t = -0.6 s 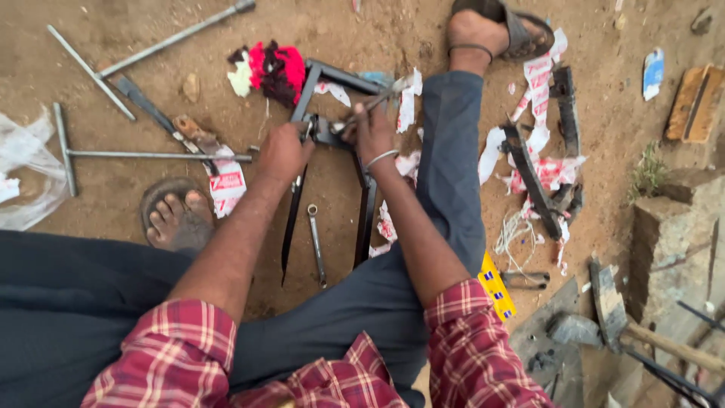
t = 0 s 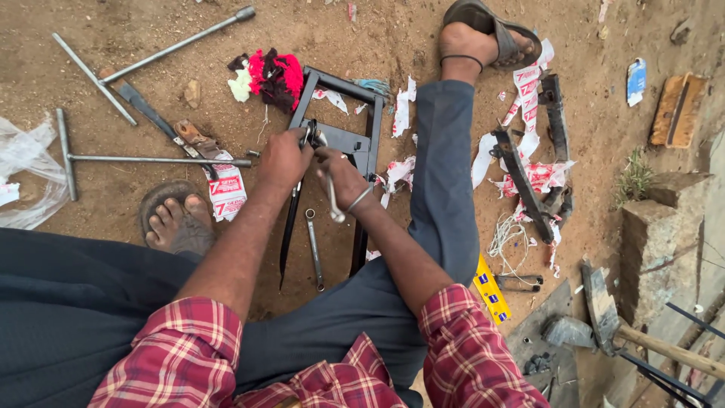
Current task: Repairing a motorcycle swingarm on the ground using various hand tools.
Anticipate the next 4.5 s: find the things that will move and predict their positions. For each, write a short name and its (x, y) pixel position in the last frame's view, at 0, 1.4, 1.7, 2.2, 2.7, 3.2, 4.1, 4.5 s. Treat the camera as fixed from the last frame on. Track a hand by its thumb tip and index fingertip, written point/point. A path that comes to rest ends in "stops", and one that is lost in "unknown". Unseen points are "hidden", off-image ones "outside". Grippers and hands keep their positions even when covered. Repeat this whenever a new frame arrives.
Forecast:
silver ring spanner: (328, 181) (357, 86) (356, 83) (350, 82) (348, 72) (367, 114) (336, 174) (336, 176)
left hand: (309, 146)/(303, 131) (304, 142)/(303, 142) (311, 143)/(307, 139) (308, 143)/(309, 127) (309, 145)/(308, 133) (305, 147)/(307, 137) (306, 150)/(307, 146) (309, 160)/(306, 129)
right hand: (320, 170)/(323, 164) (339, 90)/(340, 98) (338, 86)/(339, 96) (333, 87)/(339, 93) (332, 79)/(341, 83) (349, 112)/(353, 108) (353, 185)/(350, 167) (331, 189)/(335, 178)

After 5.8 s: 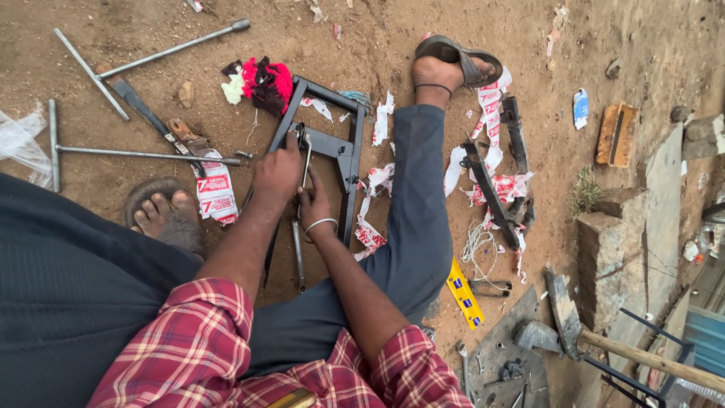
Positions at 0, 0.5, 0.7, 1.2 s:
silver ring spanner: (306, 175) (332, 152) (344, 156) (314, 173)
right hand: (299, 191)/(310, 166) (329, 149)/(327, 154) (338, 160)/(338, 163) (305, 185)/(316, 164)

